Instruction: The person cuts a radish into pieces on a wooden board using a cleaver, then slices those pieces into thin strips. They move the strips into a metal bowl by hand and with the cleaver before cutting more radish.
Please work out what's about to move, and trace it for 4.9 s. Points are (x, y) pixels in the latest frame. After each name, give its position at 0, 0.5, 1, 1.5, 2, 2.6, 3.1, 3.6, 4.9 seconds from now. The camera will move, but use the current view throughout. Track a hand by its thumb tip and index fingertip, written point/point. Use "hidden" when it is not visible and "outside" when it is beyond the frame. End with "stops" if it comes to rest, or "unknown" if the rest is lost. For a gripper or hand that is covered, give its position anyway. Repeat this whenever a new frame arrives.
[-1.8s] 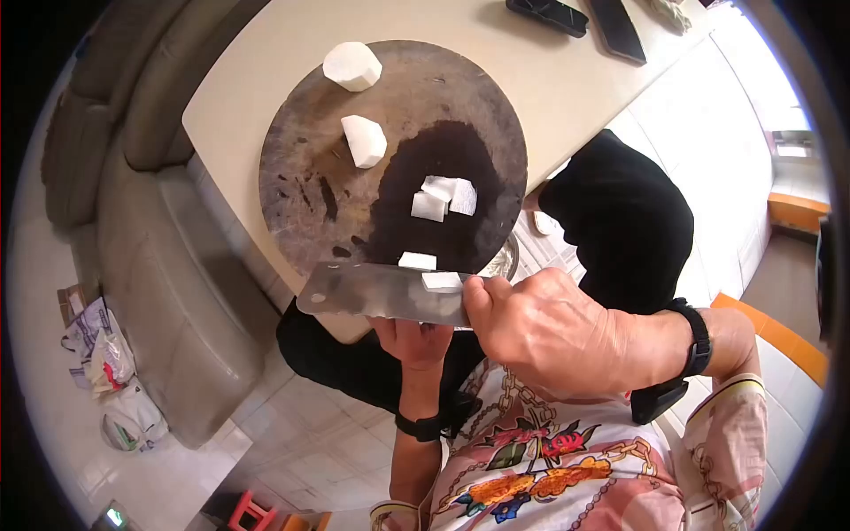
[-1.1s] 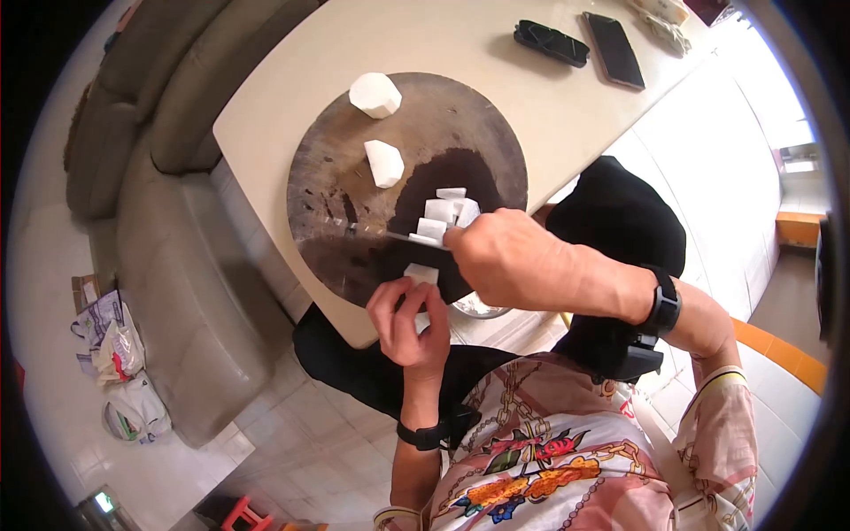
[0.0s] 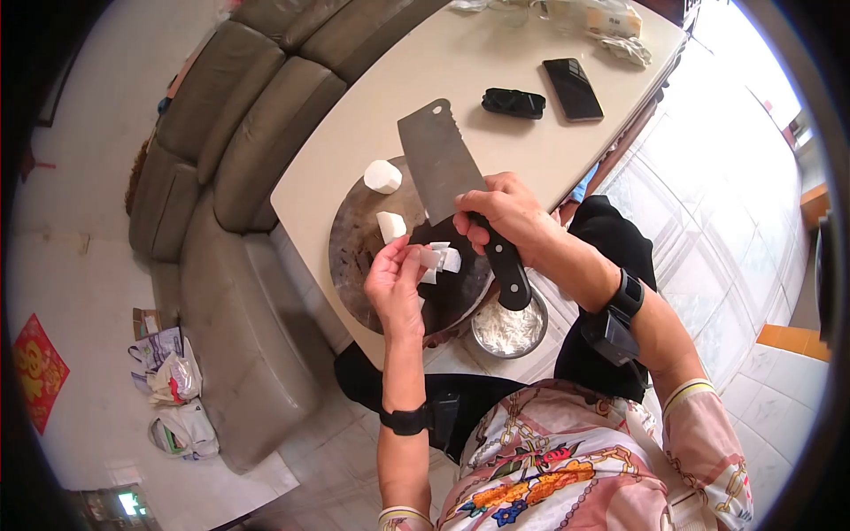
steel cleaver with black handle: (452, 179) (428, 228) (431, 308) (429, 313) (408, 309) (400, 291) (407, 313) (391, 293) (396, 282)
left hand: (418, 249)/(406, 236) (422, 314)/(409, 297) (434, 317)/(421, 308) (445, 316)/(426, 307) (448, 320)/(425, 312) (437, 312)/(426, 307) (451, 325)/(427, 315) (437, 311)/(425, 308) (435, 311)/(426, 307)
right hand: (457, 201)/(462, 215) (478, 265)/(477, 265) (510, 341)/(484, 305) (502, 340)/(477, 303) (475, 336)/(457, 299) (475, 320)/(456, 291) (477, 339)/(452, 298) (449, 315)/(440, 299) (462, 304)/(450, 286)

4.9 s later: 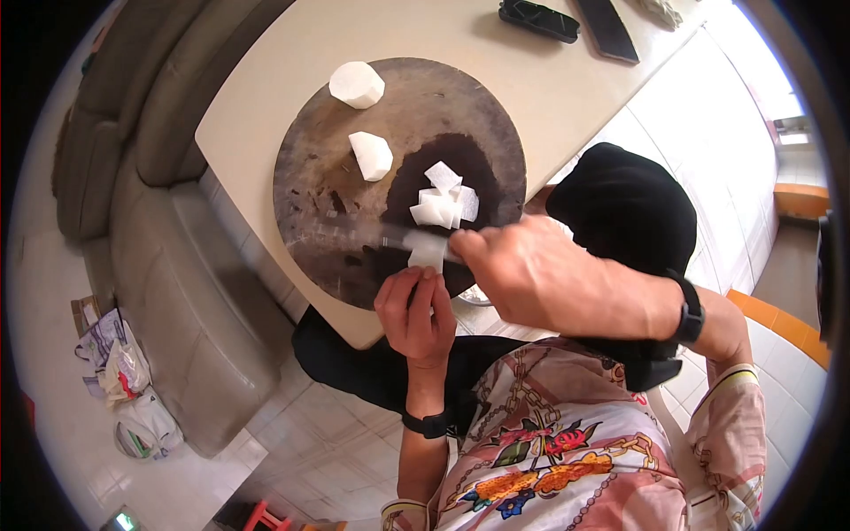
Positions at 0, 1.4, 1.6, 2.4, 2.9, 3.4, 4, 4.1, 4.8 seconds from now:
steel cleaver with black handle: (392, 242) (414, 295) (410, 297) (412, 296) (410, 299) (392, 277) (413, 295) (418, 300) (408, 288)
left hand: (438, 276)/(429, 272) (448, 282)/(425, 274) (447, 286)/(429, 278) (446, 285)/(425, 278) (453, 290)/(430, 280) (446, 282)/(429, 272) (441, 285)/(429, 274) (446, 286)/(431, 277) (452, 280)/(426, 271)
right hand: (494, 274)/(477, 247) (521, 328)/(483, 273) (522, 331)/(479, 271) (515, 326)/(482, 276) (513, 330)/(471, 270) (481, 303)/(457, 267) (514, 318)/(487, 278) (520, 320)/(491, 274) (497, 311)/(466, 265)

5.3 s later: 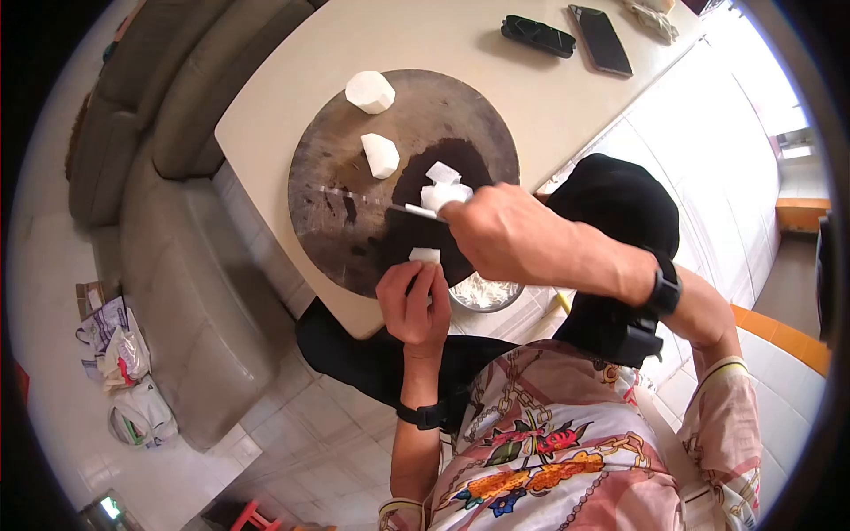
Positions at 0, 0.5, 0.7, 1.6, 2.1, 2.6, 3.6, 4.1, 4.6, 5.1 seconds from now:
steel cleaver with black handle: (398, 215) (418, 283) (412, 281) (417, 284) (415, 278) (410, 282) (394, 245) (413, 283) (408, 280) (412, 271)
right hand: (474, 244)/(477, 235) (511, 305)/(482, 262) (503, 299)/(479, 263) (509, 308)/(482, 266) (501, 300)/(478, 263) (504, 304)/(490, 279) (466, 264)/(463, 255) (504, 302)/(483, 270) (494, 298)/(472, 263) (501, 289)/(493, 272)

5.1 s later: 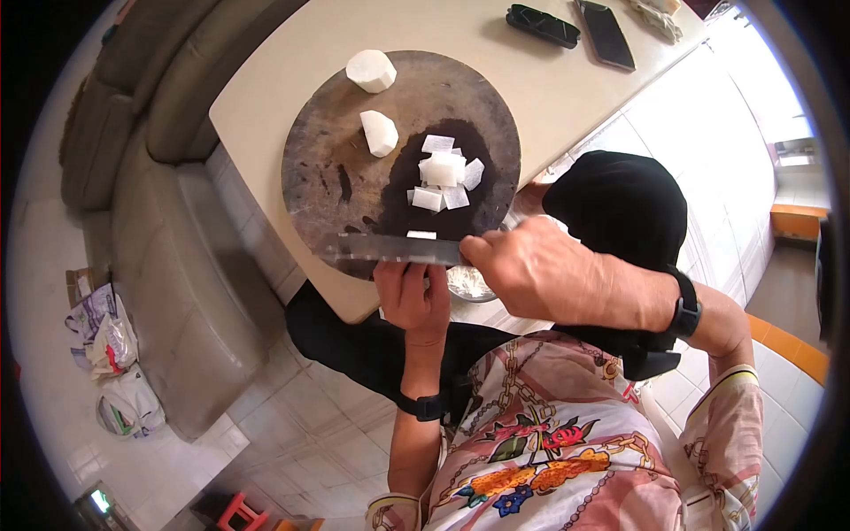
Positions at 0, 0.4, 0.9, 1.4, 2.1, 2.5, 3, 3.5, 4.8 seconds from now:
steel cleaver with black handle: (409, 250) (418, 265) (406, 235) (425, 253) (388, 248) (412, 206) (415, 190) (424, 224) (423, 256)
right hand: (501, 271)/(493, 253) (512, 283)/(492, 250) (489, 254)/(485, 244) (518, 272)/(510, 263) (465, 262)/(465, 253) (482, 229)/(493, 222) (470, 220)/(491, 218) (498, 246)/(501, 243) (518, 265)/(510, 248)

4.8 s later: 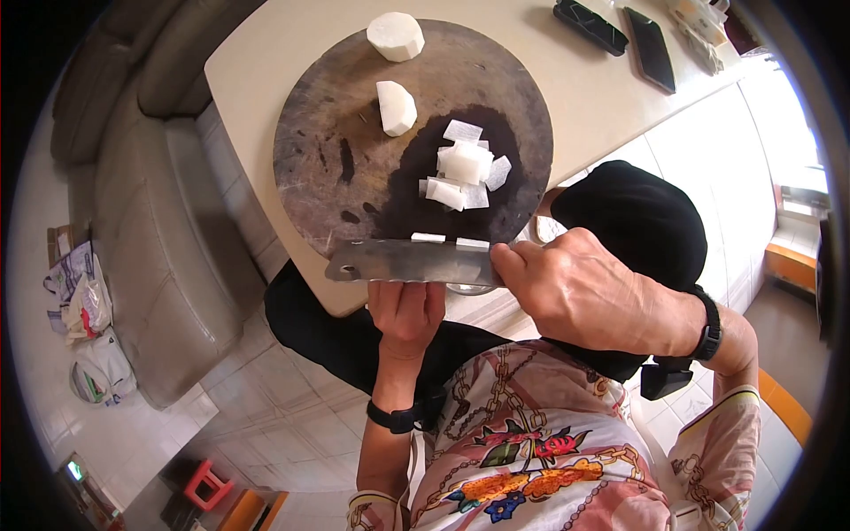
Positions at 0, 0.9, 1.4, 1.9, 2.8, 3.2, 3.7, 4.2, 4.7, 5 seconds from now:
steel cleaver with black handle: (430, 262) (429, 248) (442, 254) (414, 256) (464, 76) (578, 12) (595, 9) (573, 24) (536, 50) (434, 217)
pile of thin white radish slices: (465, 165) (465, 165) (465, 165) (465, 165) (465, 165) (465, 165) (480, 130) (470, 139) stops
single white radish slice: hidden hidden hidden hidden hidden hidden hidden (433, 205) (431, 241) (421, 250)
left hand: (432, 268)/(428, 258) (428, 263)/(425, 253) (426, 265)/(428, 253) (427, 266)/(427, 255) (419, 213)/(418, 208) (444, 246)/(404, 193) (456, 154)/(447, 136) (419, 194)/(418, 188) (418, 253)/(421, 243) (402, 269)/(413, 254)
right hand: (535, 287)/(529, 268) (538, 274)/(531, 262) (545, 275)/(526, 258) (519, 272)/(513, 263) (512, 146)/(533, 200) (606, 91)/(595, 140) (607, 75)/(596, 117) (584, 82)/(587, 132) (566, 129)/(579, 178) (531, 265)/(527, 250)

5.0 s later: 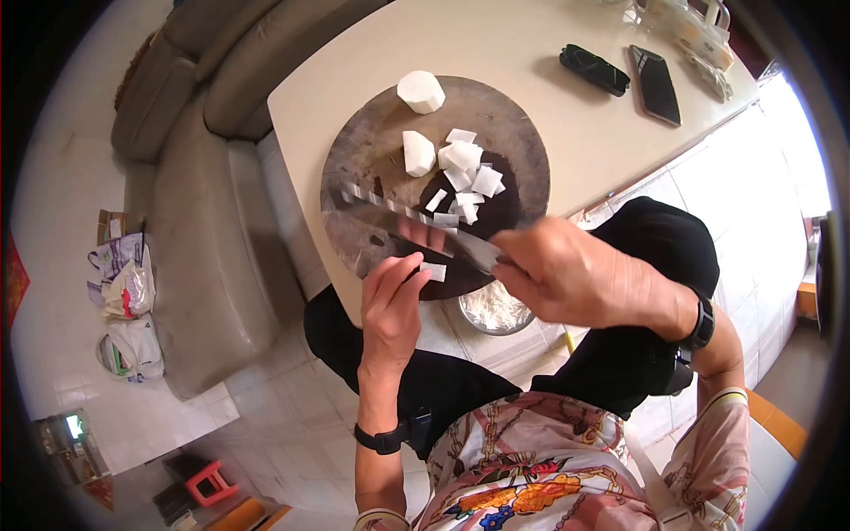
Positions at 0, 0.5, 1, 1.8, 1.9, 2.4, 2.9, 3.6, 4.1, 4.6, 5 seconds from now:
steel cleaver with black handle: (432, 235) (441, 284) (420, 268) (426, 285) (427, 287) (425, 286) (420, 283) (418, 281) (411, 263) (441, 233) (442, 258)
left hand: (416, 286)/(424, 273) (435, 301)/(438, 283) (434, 305)/(437, 289) (437, 307)/(439, 290) (439, 307)/(441, 289) (440, 308)/(439, 293) (440, 308)/(438, 294) (440, 306)/(437, 291) (442, 302)/(437, 286) (442, 307)/(442, 295) (399, 280)/(411, 253)
right hand: (511, 278)/(510, 266) (534, 316)/(526, 293) (500, 308)/(498, 292) (512, 325)/(510, 304) (514, 325)/(511, 303) (512, 321)/(503, 301) (511, 323)/(509, 305) (513, 321)/(500, 304) (488, 302)/(483, 290) (516, 272)/(524, 276) (511, 298)/(540, 325)

